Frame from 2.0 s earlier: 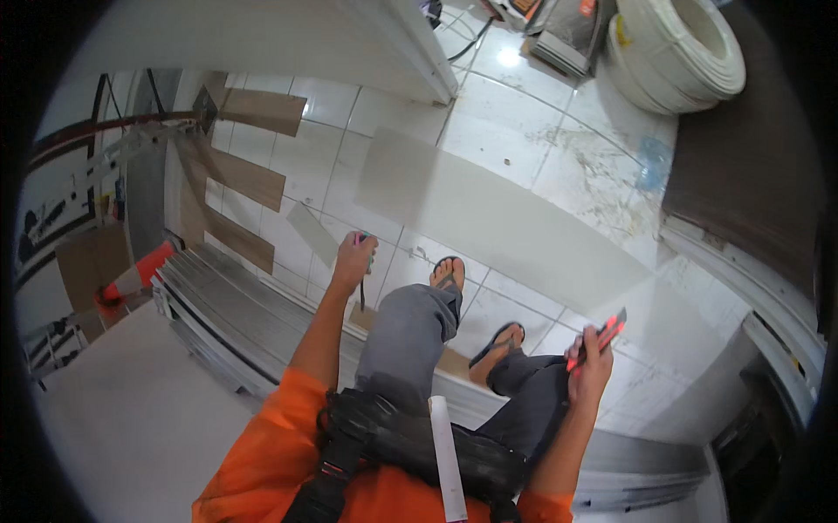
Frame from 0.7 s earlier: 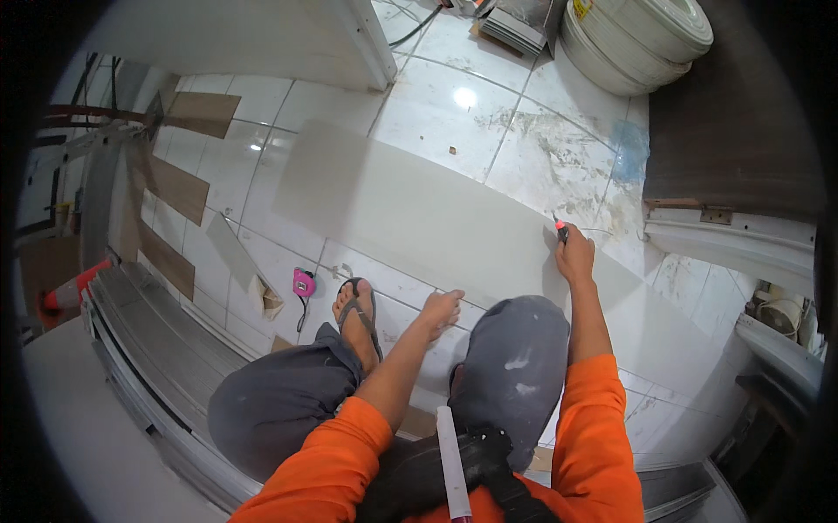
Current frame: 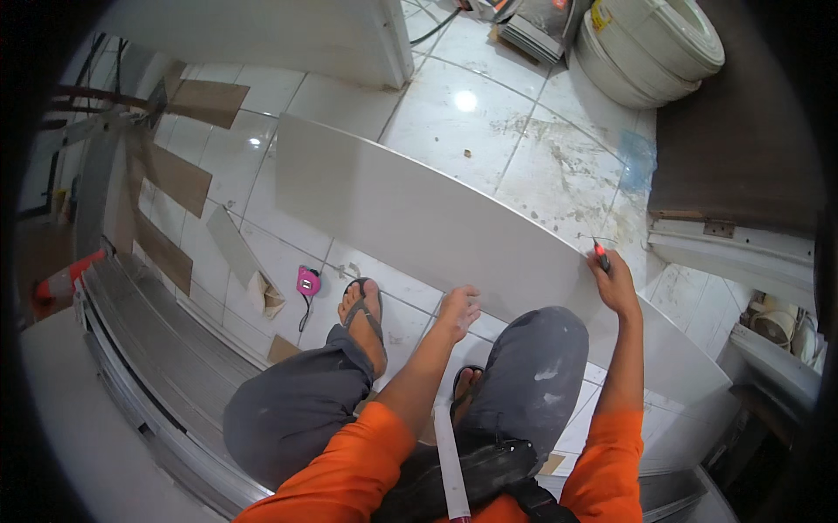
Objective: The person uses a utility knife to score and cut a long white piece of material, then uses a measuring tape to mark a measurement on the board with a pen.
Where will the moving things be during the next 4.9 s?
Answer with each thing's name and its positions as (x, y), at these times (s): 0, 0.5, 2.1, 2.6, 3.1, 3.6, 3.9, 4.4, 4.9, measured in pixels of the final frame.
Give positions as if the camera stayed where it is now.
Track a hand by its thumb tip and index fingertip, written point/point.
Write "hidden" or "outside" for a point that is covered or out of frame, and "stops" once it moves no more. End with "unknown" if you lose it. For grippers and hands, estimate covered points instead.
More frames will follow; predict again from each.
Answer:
long white board: (478, 248) (432, 249) (444, 204) (485, 240) (494, 238) (572, 265) (575, 262) (570, 282) (558, 273)
red and black utility knife: (601, 256) (606, 302) (652, 356) (450, 231) (439, 222) (497, 254) (511, 261) (488, 238) (480, 248)
left hand: (475, 289)/(472, 291) (473, 293)/(474, 294) (358, 139)/(360, 126) (352, 142)/(352, 136) (354, 144)/(354, 137) (447, 187)/(452, 181) (452, 188)/(453, 181) (444, 197)/(450, 190) (444, 195)/(450, 187)
right hand: (591, 261)/(595, 259) (594, 302)/(597, 293) (654, 353)/(660, 339) (445, 218)/(454, 204) (422, 236)/(445, 213) (470, 280)/(491, 258) (480, 291)/(488, 271) (473, 279)/(465, 258) (468, 272)/(461, 252)

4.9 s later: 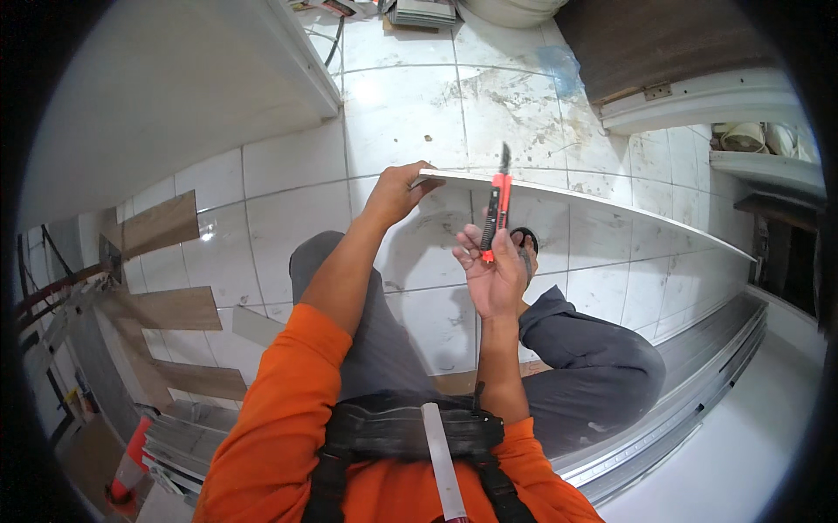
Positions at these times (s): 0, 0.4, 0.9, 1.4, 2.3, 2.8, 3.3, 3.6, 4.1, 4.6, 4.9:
long white board: (576, 199) (578, 200) (574, 198) (575, 196) (592, 197) (589, 197) (587, 197) (590, 198) (590, 200) (615, 206) (603, 200)
red and black utility knife: (498, 209) (464, 211) (431, 215) (433, 212) (530, 212) (475, 204) (468, 203) (455, 205) (465, 197) (629, 229) (575, 212)
left hand: (438, 183)/(438, 175) (440, 182)/(439, 173) (435, 185)/(439, 176) (433, 184)/(436, 176) (434, 176)/(434, 170) (436, 176)/(436, 170) (434, 177)/(436, 170) (437, 177)/(439, 170) (433, 177)/(436, 170) (429, 173)/(432, 164) (422, 175)/(426, 168)
right hand: (501, 232)/(484, 220) (456, 224)/(468, 200) (429, 224)/(440, 194) (426, 223)/(438, 194) (537, 220)/(544, 202) (484, 212)/(492, 193) (479, 216)/(490, 193) (465, 215)/(478, 191) (451, 210)/(462, 186) (623, 229)/(625, 217) (582, 220)/(583, 208)

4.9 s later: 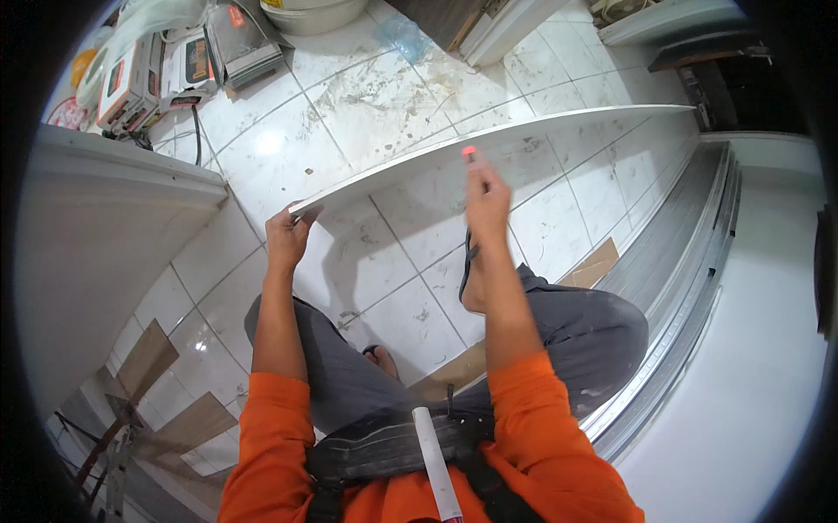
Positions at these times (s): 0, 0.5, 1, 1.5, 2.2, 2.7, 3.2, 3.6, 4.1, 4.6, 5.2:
red and black utility knife: (473, 163) (439, 187) (428, 181) (459, 166) (364, 207) (317, 231) (346, 203) (568, 133) (520, 142) (533, 143) (497, 142)
right hand: (482, 167)/(481, 154) (454, 187)/(454, 170) (434, 191)/(433, 171) (442, 181)/(441, 165) (369, 215)/(367, 190) (333, 228)/(331, 199) (361, 210)/(360, 188) (565, 135)/(562, 132) (525, 144)/(516, 140) (530, 148)/(523, 143) (480, 146)/(485, 140)

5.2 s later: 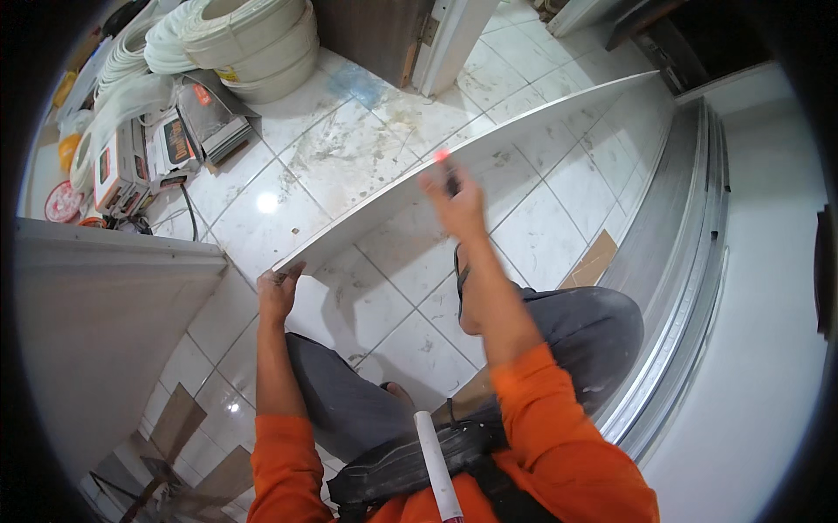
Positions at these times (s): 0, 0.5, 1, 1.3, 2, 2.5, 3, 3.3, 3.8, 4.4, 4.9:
long white board: (461, 153) (465, 169) (416, 208) (404, 212) (393, 226) (383, 237) (367, 245) (374, 239) (390, 227) (458, 193) (459, 185)
red and black utility knife: (448, 171) (472, 149) (329, 246) (314, 259) (432, 218) (443, 220) (431, 217) (339, 295) (337, 302) (562, 222) (473, 197)
left hand: (300, 265)/(297, 260) (292, 286)/(289, 280) (251, 347)/(230, 314) (267, 323)/(261, 312) (271, 320)/(263, 313) (277, 317)/(267, 312) (277, 316)/(266, 312) (276, 318)/(266, 315) (270, 318)/(259, 315) (422, 215)/(408, 214) (413, 215)/(391, 221)
right hand: (431, 179)/(438, 172) (490, 159)/(482, 149) (358, 243)/(355, 239) (334, 256)/(336, 246) (438, 221)/(434, 210) (429, 231)/(427, 218) (414, 235)/(408, 223) (357, 286)/(349, 267) (345, 304)/(337, 288) (559, 225)/(550, 216) (478, 197)/(472, 185)

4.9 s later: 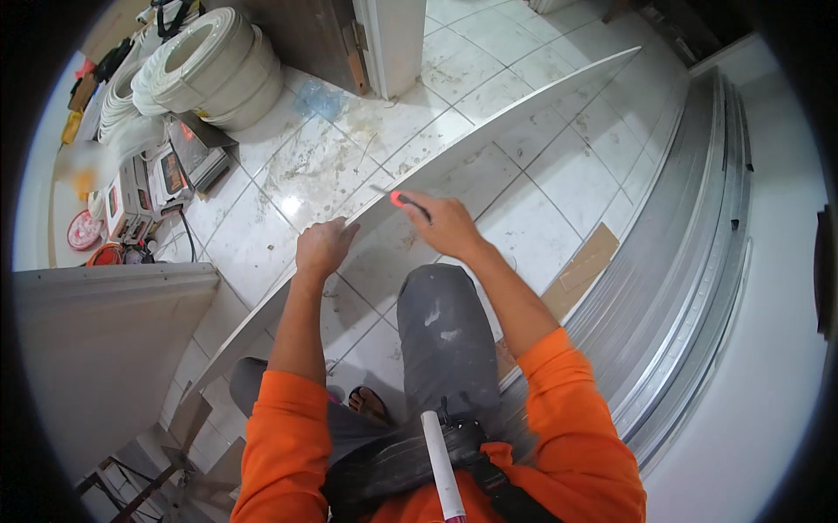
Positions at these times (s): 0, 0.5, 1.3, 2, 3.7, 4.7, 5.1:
long white board: (406, 191) (404, 186) (402, 188) (403, 186) (348, 227) (329, 235) (365, 211)
red and black utility knife: (407, 204) (388, 210) (458, 162) (506, 163) (450, 163) (379, 205) (296, 272)
left hand: (356, 228)/(339, 235) (350, 227)/(333, 232) (353, 226)/(336, 232) (287, 273)/(275, 275) (257, 301)/(246, 303) (255, 299)/(243, 302) (255, 299)/(243, 296)
right hand: (409, 205)/(408, 191) (394, 209)/(392, 193) (458, 163)/(456, 153) (510, 169)/(499, 162) (442, 172)/(441, 158) (368, 219)/(375, 196) (307, 281)/(302, 260)

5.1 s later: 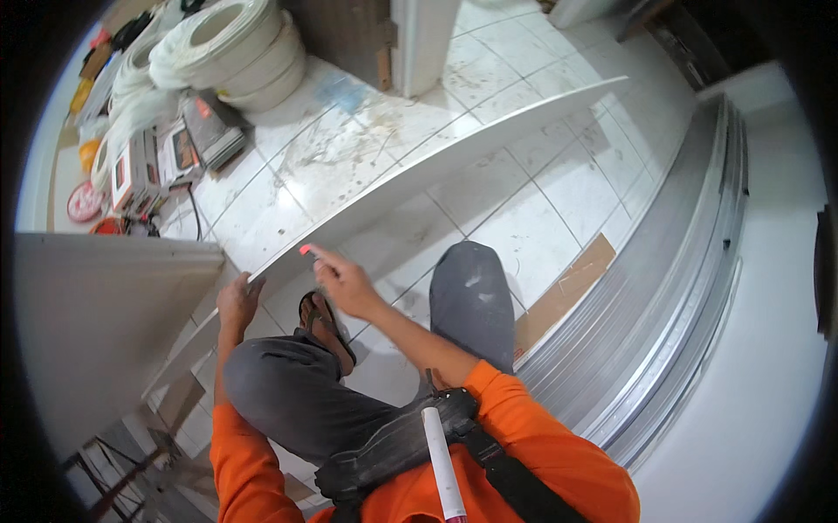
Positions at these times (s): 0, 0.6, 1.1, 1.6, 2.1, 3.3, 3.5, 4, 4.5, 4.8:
long white board: (380, 203) (402, 179) (431, 168) (428, 171) (424, 172) (411, 178) (413, 179) (414, 179) (417, 183) (385, 207)
red and black utility knife: (314, 255) (558, 149) (568, 109) (560, 117) (533, 126) (434, 172) (494, 154) (454, 170) (544, 172) (565, 137)
left hand: (263, 280)/(250, 276) (269, 271)/(252, 263) (386, 194)/(363, 197) (385, 193)/(364, 198) (387, 193)/(365, 197) (386, 194)/(360, 204) (390, 195)/(363, 205) (387, 191)/(360, 202) (318, 244)/(303, 246) (263, 291)/(254, 290)
right hand: (325, 264)/(320, 244) (558, 150)/(555, 146) (569, 109)/(568, 107) (554, 121)/(551, 117) (532, 130)/(530, 124) (444, 180)/(440, 172) (489, 161)/(488, 151) (457, 179)/(457, 164) (543, 173)/(540, 170) (562, 139)/(558, 136)

